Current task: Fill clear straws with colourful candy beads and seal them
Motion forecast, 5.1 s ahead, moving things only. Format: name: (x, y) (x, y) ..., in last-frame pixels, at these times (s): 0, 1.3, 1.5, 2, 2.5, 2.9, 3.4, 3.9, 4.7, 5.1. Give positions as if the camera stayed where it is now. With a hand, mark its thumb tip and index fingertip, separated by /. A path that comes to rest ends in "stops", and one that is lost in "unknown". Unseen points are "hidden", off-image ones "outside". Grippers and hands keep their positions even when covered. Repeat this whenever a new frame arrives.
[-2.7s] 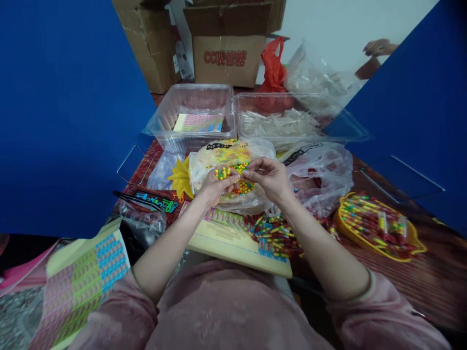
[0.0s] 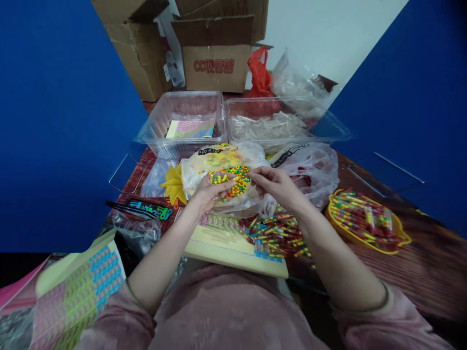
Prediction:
candy-filled straw with red cap: (233, 176) (240, 179) (241, 180) (238, 178) (235, 178) (237, 177) (296, 213) hidden hidden hidden
right hand: (247, 175)/(252, 183) (248, 182)/(240, 183) (249, 178)/(245, 178) (243, 181)/(242, 173) (241, 182)/(235, 176) (244, 179)/(238, 177) (308, 210)/(302, 207) (296, 178)/(292, 179) (286, 173)/(295, 176) (269, 178)/(263, 176)

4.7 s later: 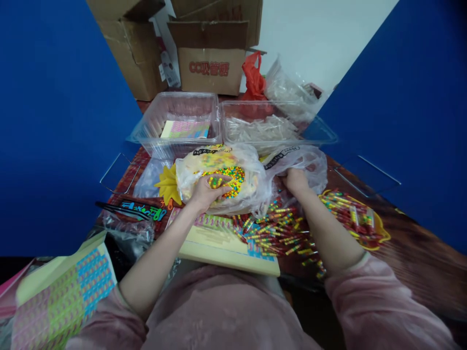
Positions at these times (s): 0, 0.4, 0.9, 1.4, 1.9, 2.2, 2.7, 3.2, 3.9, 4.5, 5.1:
right hand: (278, 174)/(287, 177) (261, 179)/(255, 177) (238, 186)/(234, 187) (238, 187)/(232, 187) (239, 186)/(232, 186) (238, 185)/(232, 186) (236, 181)/(232, 182) (233, 187)/(232, 190) (235, 178)/(233, 179) (237, 181)/(232, 179) (233, 181)/(229, 182)

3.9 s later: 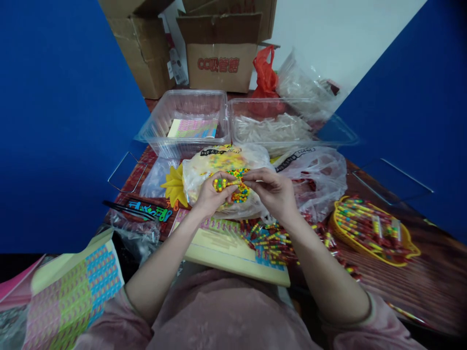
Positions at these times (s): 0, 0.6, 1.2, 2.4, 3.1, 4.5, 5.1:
right hand: (245, 181)/(243, 182) (247, 184)/(242, 182) (243, 185)/(239, 186) (279, 176)/(283, 182) (269, 181)/(268, 177) (237, 187)/(232, 184) (236, 188)/(232, 188)

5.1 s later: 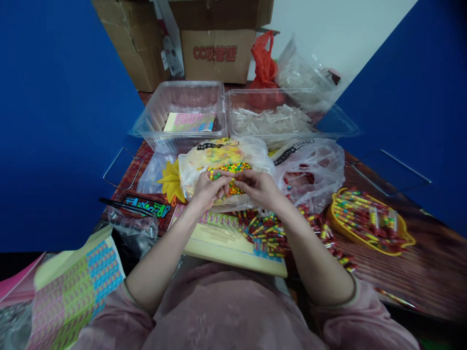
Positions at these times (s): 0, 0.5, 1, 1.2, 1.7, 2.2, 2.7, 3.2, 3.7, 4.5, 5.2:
candy-filled straw with red cap: (231, 179) (233, 176) (236, 175) (235, 176) (232, 176) (270, 214) hidden hidden hidden hidden hidden
left hand: (233, 178)/(235, 178) (235, 177)/(230, 173) (234, 177)/(230, 174) (235, 178)/(231, 176) (236, 179)/(227, 176) (236, 171)/(227, 173) (234, 173)/(225, 173) (239, 183)/(236, 171) (234, 173)/(232, 175) (231, 172)/(226, 177) (232, 174)/(226, 177)
right hand: (233, 182)/(229, 182) (236, 179)/(233, 175) (241, 171)/(240, 170) (241, 173)/(240, 172) (234, 175)/(238, 174) (278, 200)/(279, 200) (295, 175)/(293, 176) (287, 171)/(287, 170) (241, 168)/(242, 165) (235, 170)/(236, 168) (234, 172)/(235, 171)

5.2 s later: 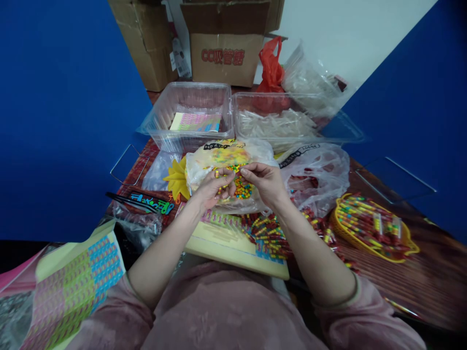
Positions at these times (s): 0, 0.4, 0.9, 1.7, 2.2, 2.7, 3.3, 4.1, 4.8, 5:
bunch of candy-filled clear straws: (219, 176) (220, 176) (220, 175) (226, 184) (227, 185) (225, 183) (221, 186) (223, 185) (222, 179) (222, 179)
candy-filled straw with red cap: (235, 174) (237, 175) (238, 176) (266, 214) hidden hidden hidden hidden hidden hidden
right hand: (241, 172)/(241, 171) (239, 173)/(242, 173) (236, 173)/(242, 177) (277, 216)/(276, 215) (292, 178)/(286, 177) (292, 169)/(290, 165) (247, 170)/(246, 172) (244, 171)/(243, 171) (238, 177)/(238, 179) (233, 178)/(235, 181)

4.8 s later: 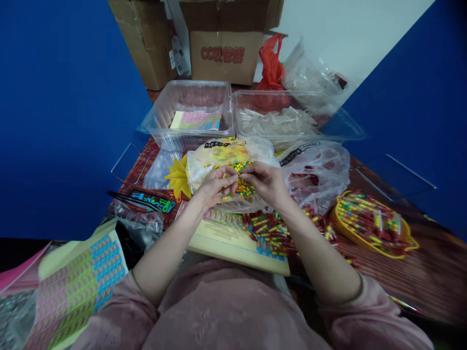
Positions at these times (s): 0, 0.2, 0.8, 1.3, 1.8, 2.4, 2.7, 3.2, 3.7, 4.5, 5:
candy-filled straw with red cap: (237, 175) (236, 176) (260, 215) hidden hidden hidden hidden hidden hidden hidden hidden
candy-filled straw with red cap: hidden hidden (227, 180) (228, 178) (230, 179) (234, 180) (241, 174) (238, 175) (234, 179) (268, 213) hidden
left hand: (242, 177)/(234, 176) (241, 178)/(233, 176) (239, 169)/(232, 174) (235, 161)/(234, 170) (236, 175)/(235, 170) (242, 173)/(237, 175) (240, 170)/(234, 172) (239, 173)/(231, 175) (243, 176)/(234, 178) (202, 147)/(216, 148) (226, 244)/(232, 230)
right hand: (238, 174)/(239, 177) (233, 176)/(236, 179) (270, 213)/(269, 213) (293, 172)/(292, 172) (296, 176)/(295, 174) (256, 180)/(252, 176) (247, 179)/(246, 174) (240, 179)/(241, 174) (237, 180)/(235, 178) (281, 212)/(279, 210) (278, 222)/(273, 221)

